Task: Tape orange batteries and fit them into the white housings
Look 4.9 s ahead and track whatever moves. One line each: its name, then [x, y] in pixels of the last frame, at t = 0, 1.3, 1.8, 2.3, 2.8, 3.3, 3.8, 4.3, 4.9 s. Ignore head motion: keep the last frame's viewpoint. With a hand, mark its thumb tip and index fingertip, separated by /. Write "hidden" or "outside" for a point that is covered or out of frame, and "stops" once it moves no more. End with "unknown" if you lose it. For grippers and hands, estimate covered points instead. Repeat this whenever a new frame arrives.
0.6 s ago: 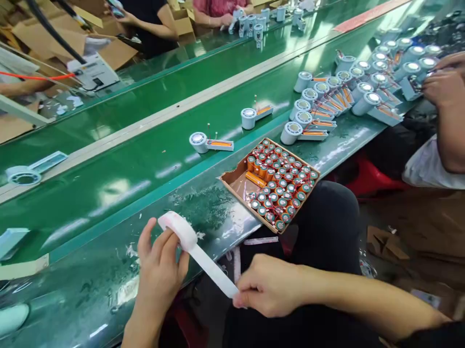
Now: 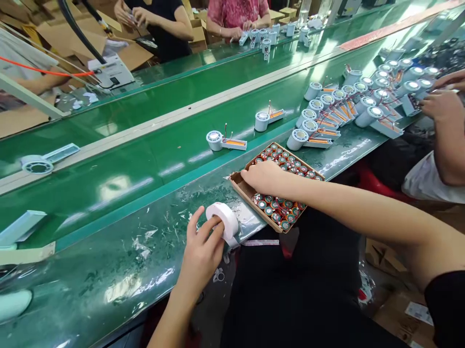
white double-sided tape roll: [222, 219] [215, 251] [161, 254] [161, 254] [161, 254] [161, 254] [161, 254] [161, 254] [186, 240]
white fan housing: [20, 230] [20, 230] [2, 242] [158, 166] [168, 155] [165, 157] [178, 156] [182, 150] [197, 142]
orange battery: hidden hidden hidden [235, 126] [180, 141] [183, 156] [199, 150] [209, 141] [209, 141]
left hand: [216, 235]/[226, 228] [208, 262]/[221, 247] [74, 225]/[61, 220] [159, 170]/[167, 167] [179, 158]/[174, 158] [179, 150]/[175, 151] [184, 147]/[180, 148] [182, 147]/[180, 140] [191, 255]/[190, 247]

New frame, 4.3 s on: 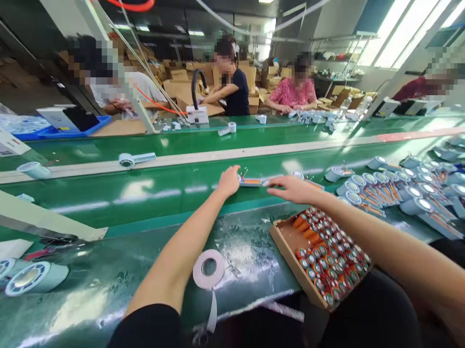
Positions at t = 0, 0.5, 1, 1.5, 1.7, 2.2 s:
white double-sided tape roll: [209, 269] [229, 265] [240, 248] [244, 248] [245, 248] [253, 254]
white fan housing: [247, 181] [275, 182] stops
orange battery: hidden hidden hidden [309, 216] [345, 214] [349, 232]
left hand: [241, 177]/[241, 171] [226, 283]/[227, 274] [238, 267]/[244, 257] [240, 267]/[245, 255] [242, 266]/[246, 257] [247, 272]/[254, 266]
right hand: [270, 191]/[264, 189] outside/[317, 317] outside/[305, 328] [303, 220]/[305, 218] [352, 219]/[357, 206] [343, 233]/[341, 218]

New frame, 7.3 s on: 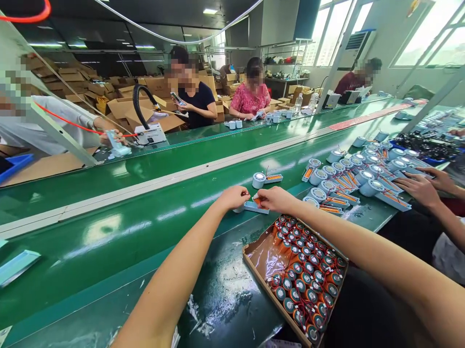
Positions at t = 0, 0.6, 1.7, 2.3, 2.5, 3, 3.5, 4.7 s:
white double-sided tape roll: [175, 337] [175, 337] [175, 337] [175, 337] [175, 337] [175, 337] [180, 336] outside
white fan housing: [251, 206] [249, 203] [286, 185] stops
orange battery: [259, 202] [257, 204] [278, 186] stops
orange battery: hidden hidden hidden [297, 269] [327, 287] outside outside outside
left hand: [251, 198]/[247, 198] [252, 192]/[248, 194] [244, 217]/[243, 202] [296, 285]/[289, 254] [326, 297]/[318, 275] outside outside outside
right hand: [262, 204]/[258, 203] [259, 204]/[258, 205] [285, 283]/[275, 273] [311, 264]/[294, 253] [372, 304]/[351, 254] outside/[344, 305] outside/[361, 320] outside

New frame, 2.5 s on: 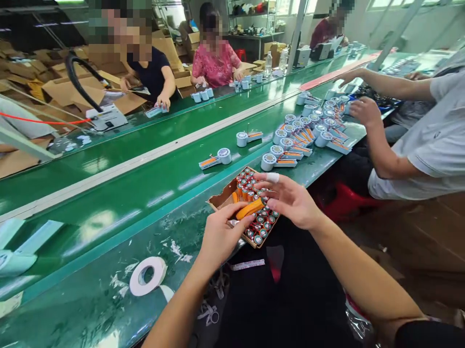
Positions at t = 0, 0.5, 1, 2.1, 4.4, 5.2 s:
white double-sided tape roll: [147, 276] [147, 276] [161, 269] [236, 261] [110, 229] [110, 229]
white fan housing: [25, 249] [25, 249] [25, 249] [25, 249] [207, 177] [217, 173]
orange battery: [250, 209] [268, 243] [277, 250] [276, 264] [267, 153] [216, 167]
left hand: [254, 216]/[252, 206] [249, 264]/[250, 256] [157, 291]/[162, 279] [216, 287]/[234, 275] [202, 179]/[200, 176] [210, 163]/[206, 164]
right hand: [269, 208]/[261, 182] [267, 241]/[266, 219] [277, 249]/[273, 224] [280, 264]/[270, 245] [255, 157]/[259, 142] [213, 172]/[210, 168]

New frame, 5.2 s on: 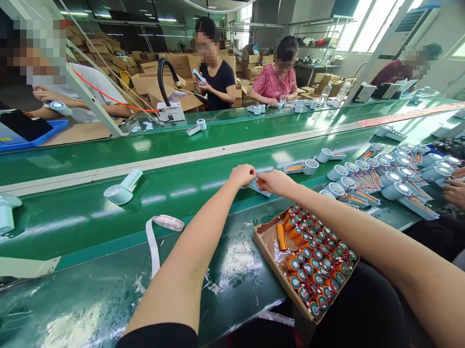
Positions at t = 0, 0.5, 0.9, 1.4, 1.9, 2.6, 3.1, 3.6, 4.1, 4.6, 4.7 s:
white double-sided tape roll: [169, 222] [169, 222] [174, 229] [175, 232] [184, 216] [187, 219] [222, 295] [295, 325] outside [247, 304] [231, 295]
white fan housing: [256, 186] [259, 183] [311, 174] stops
orange battery: [261, 182] [264, 184] [318, 177] stops
left hand: [259, 177]/[253, 176] [264, 176]/[259, 171] [169, 234]/[171, 228] [165, 241]/[164, 232] [179, 223]/[170, 217] [183, 226]/[175, 219] [214, 333]/[198, 273] [266, 330]/[263, 310] outside/[290, 332] [250, 297]/[240, 292] [235, 291]/[228, 288]
right hand: [261, 187]/[258, 181] [262, 189]/[260, 186] [414, 298]/[404, 284] [396, 331]/[391, 323] [401, 333]/[394, 327] [401, 333]/[396, 328] [387, 347]/[373, 307] outside outside outside outside

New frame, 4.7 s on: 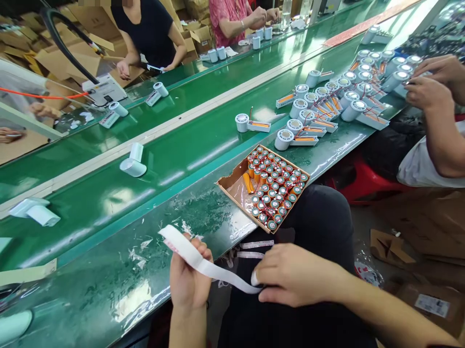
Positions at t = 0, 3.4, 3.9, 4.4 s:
white double-sided tape roll: [182, 246] [119, 250] stops
white fan housing: [134, 160] [226, 150] [228, 149] [230, 138]
orange battery: hidden [237, 135] [239, 146] [247, 131]
left hand: [187, 241]/[188, 241] [224, 152]/[220, 150] [225, 138]/[220, 136] [225, 126]/[218, 120]
right hand: [261, 294]/[264, 289] [224, 135]/[223, 128] [232, 150]/[228, 148] [250, 126]/[246, 126]

